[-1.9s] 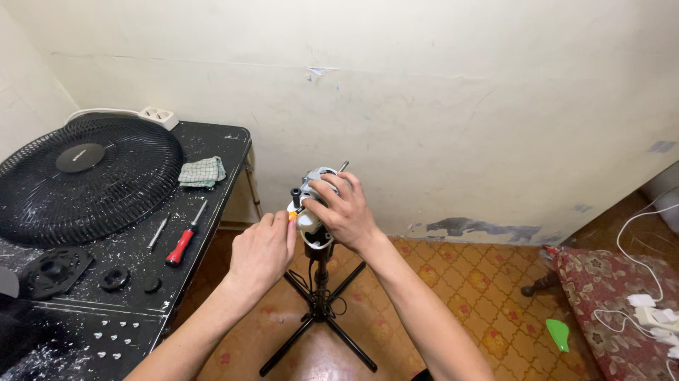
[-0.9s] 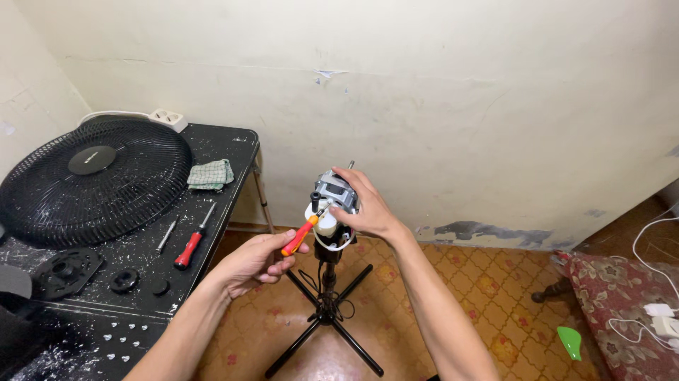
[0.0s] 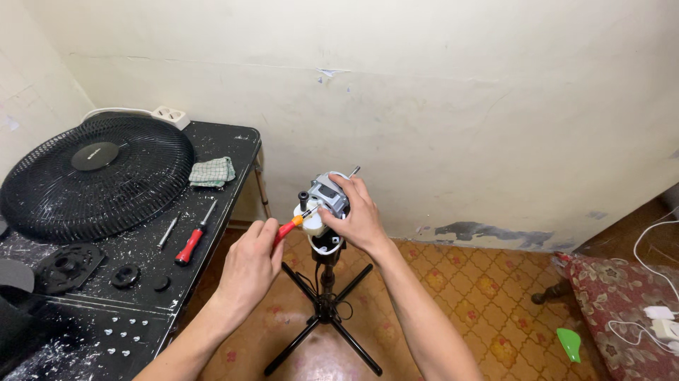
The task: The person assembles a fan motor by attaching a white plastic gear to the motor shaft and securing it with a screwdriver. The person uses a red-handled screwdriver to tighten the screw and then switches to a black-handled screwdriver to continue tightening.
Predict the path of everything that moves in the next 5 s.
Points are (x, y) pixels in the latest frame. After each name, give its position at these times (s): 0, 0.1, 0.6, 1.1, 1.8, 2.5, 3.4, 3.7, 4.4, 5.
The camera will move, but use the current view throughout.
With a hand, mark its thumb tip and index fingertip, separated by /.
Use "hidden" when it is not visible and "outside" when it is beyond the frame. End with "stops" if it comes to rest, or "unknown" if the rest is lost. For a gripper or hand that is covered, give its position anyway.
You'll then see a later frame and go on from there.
small red and orange screwdriver: (291, 225) (290, 224) (279, 239) (350, 234) (379, 253) (366, 253) (367, 237) (358, 228) (357, 227) (351, 224)
stand fan with exposed motor: (324, 228) (324, 229) (318, 234) (321, 236) (329, 231) (323, 225) (339, 223) stops
left hand: (283, 241)/(275, 230) (282, 237)/(271, 228) (278, 251)/(266, 245) (308, 260)/(303, 251) (340, 261)/(338, 241) (346, 243)/(333, 227) (344, 235)/(350, 179) (347, 229)/(350, 182) stops
right hand: (321, 211)/(332, 176) (319, 212)/(331, 177) (324, 225)/(341, 188) (352, 230)/(341, 238) (379, 251)/(368, 257) (368, 260)/(369, 247) (366, 246)/(371, 233) (358, 239)/(363, 225) (357, 238)/(362, 223) (352, 239)/(358, 221)

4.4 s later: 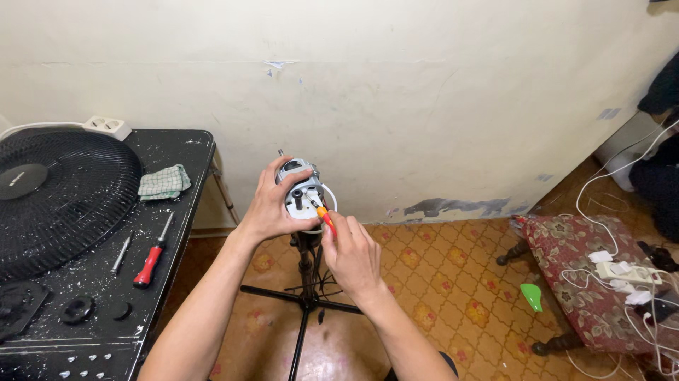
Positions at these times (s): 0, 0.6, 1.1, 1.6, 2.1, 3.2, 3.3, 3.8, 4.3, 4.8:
small red and orange screwdriver: (326, 217) (319, 215) (324, 215) (320, 214) (324, 216) (312, 212) (311, 211) (323, 218) (318, 246) (237, 253)
left hand: (316, 220)/(310, 171) (314, 219)/(308, 171) (315, 219)/(306, 171) (315, 218)/(303, 173) (311, 218)/(301, 172) (310, 214)/(297, 172) (310, 213)/(297, 172) (315, 225)/(298, 169) (297, 241)/(277, 201) (244, 261)/(236, 250)
right hand: (327, 228)/(330, 213) (322, 229)/(326, 211) (325, 227)/(330, 214) (319, 213)/(323, 217) (327, 227)/(321, 212) (324, 227)/(316, 205) (324, 228)/(316, 203) (325, 217)/(321, 210) (325, 233)/(327, 224) (284, 255)/(285, 243)

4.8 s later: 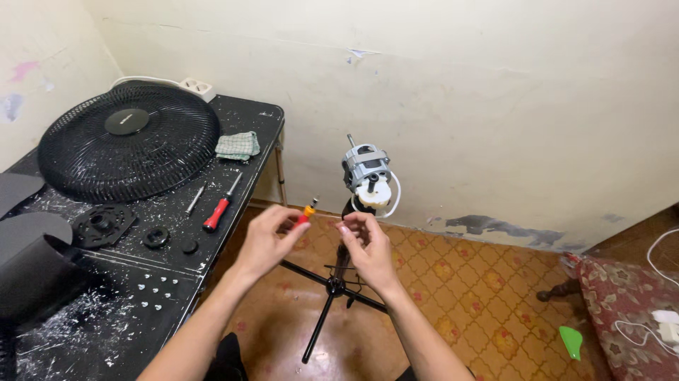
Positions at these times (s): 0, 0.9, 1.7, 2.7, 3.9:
small red and orange screwdriver: (303, 217) (207, 202) hidden (219, 205) (219, 205)
red and black screwdriver: (223, 204) (223, 204) (222, 195) (421, 253) (409, 229)
left hand: (306, 227)/(300, 215) (207, 208)/(200, 206) (227, 206)/(215, 201) (361, 226)/(337, 201) (377, 208)/(381, 157)
right hand: (342, 229)/(344, 220) (357, 218)/(361, 189) (358, 224)/(373, 190) (411, 271)/(430, 245) (401, 247)/(412, 223)

